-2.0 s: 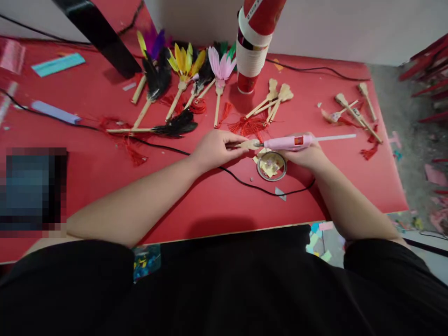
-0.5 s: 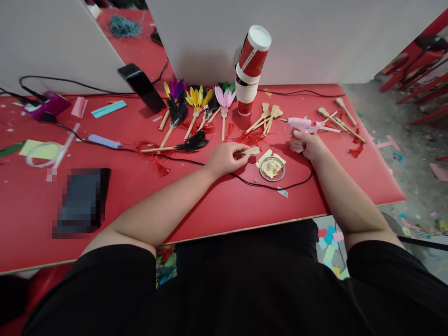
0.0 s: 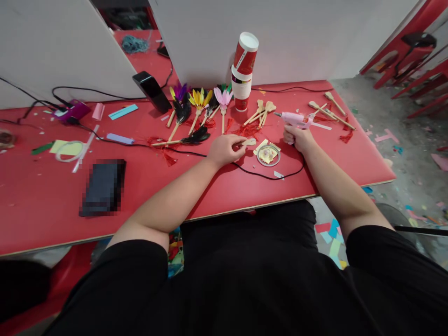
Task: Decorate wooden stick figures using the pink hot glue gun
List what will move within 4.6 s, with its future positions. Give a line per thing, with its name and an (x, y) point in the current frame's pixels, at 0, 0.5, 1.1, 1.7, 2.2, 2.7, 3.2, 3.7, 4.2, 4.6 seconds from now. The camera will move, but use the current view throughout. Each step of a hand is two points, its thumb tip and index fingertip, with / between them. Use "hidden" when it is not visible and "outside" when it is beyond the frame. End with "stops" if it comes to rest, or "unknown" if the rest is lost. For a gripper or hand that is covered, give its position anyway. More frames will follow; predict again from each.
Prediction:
pink hot glue gun: (294, 119) (278, 140) (278, 142) (280, 142) (281, 141) (300, 132) (282, 140) stops
right hand: (281, 127)/(290, 129) (267, 146)/(281, 145) (269, 145)/(281, 148) unknown

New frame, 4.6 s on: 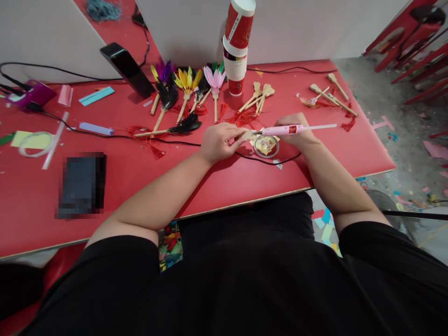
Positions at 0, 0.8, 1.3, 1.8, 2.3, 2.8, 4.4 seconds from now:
wooden stick figure with red tassel: (244, 136) (241, 134) (240, 130) (241, 134) (241, 134) (244, 136) (222, 139)
left hand: (247, 139)/(247, 134) (244, 137)/(246, 134) (241, 136)/(244, 134) (241, 140)/(245, 134) (242, 139)/(245, 134) (243, 141)/(246, 138) (196, 103)/(222, 87)

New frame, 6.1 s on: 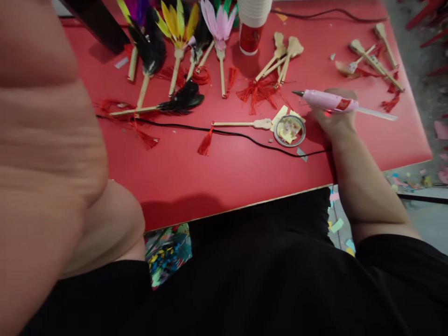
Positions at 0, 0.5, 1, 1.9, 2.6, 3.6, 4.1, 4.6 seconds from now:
pink hot glue gun: (329, 102) (325, 102) (328, 90) hidden (323, 86) (308, 111) stops
wooden stick figure with red tassel: (244, 124) (257, 123) (253, 105) (251, 115) (250, 110) (252, 119) (255, 119) (255, 118)
right hand: (307, 105)/(328, 113) (306, 106)/(318, 111) (308, 107)/(311, 105) unknown

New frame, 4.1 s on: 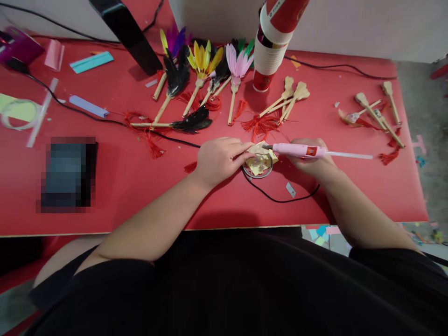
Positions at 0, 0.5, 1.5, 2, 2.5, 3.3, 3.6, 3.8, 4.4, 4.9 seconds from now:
wooden stick figure with red tassel: (249, 150) (249, 150) (244, 153) (243, 152) (247, 155) (247, 155) (247, 156) (247, 156) (247, 158) (237, 148)
left hand: (257, 155)/(252, 148) (258, 155)/(253, 149) (249, 158)/(240, 159) (251, 157)/(238, 159) (252, 159)/(236, 161) (257, 158)/(239, 158) (257, 161)/(240, 159) (257, 163)/(240, 159) (255, 164)/(240, 163) (246, 156)/(230, 158)

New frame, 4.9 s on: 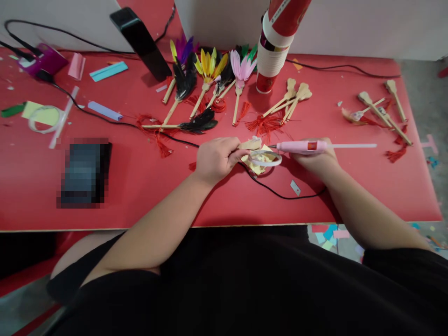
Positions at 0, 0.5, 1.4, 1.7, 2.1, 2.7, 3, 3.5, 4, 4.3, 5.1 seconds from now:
pink hot glue gun: (301, 147) (306, 144) (311, 131) (307, 129) (307, 130) (324, 132) (313, 144) (304, 150) (303, 151) (304, 151) (313, 142)
wooden stick figure with red tassel: (242, 146) (246, 154) (254, 143) (258, 143) (260, 144) (256, 143) (257, 142) (254, 148) (254, 152) stops
round metal-rimmed lid with yellow paper scraps: (265, 159) (266, 161) (271, 153) (268, 153) (269, 149) (266, 151) stops
left hand: (251, 152)/(235, 156) (255, 160)/(237, 162) (264, 169)/(252, 146) (273, 172)/(261, 142) (268, 165)/(259, 145) (261, 151)/(252, 146) (257, 147)/(249, 150) (257, 153)/(247, 156) stops
right hand: (290, 153)/(299, 159) (287, 149)/(292, 149) (288, 139)/(298, 146) (288, 134)/(300, 144) (291, 136)/(300, 148) (297, 143)/(309, 149) (290, 154)/(294, 152) (286, 156)/(290, 157) (285, 152)/(297, 161) (286, 152)/(292, 160) (291, 147)/(294, 147)

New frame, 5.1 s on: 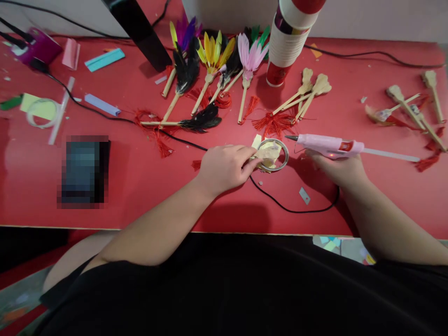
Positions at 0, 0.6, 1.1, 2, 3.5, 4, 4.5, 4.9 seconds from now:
pink hot glue gun: (329, 146) (321, 154) (320, 156) (320, 155) (314, 159) stops
left hand: (261, 159)/(252, 159) (261, 159)/(254, 158) (262, 161)/(254, 158) (263, 162)/(256, 157) (268, 162)/(260, 154) stops
right hand: (303, 151)/(306, 150) (297, 161)/(293, 158) (297, 162)/(299, 163) (299, 161)/(292, 154) (289, 166)/(299, 166) (293, 165)/(289, 159) stops

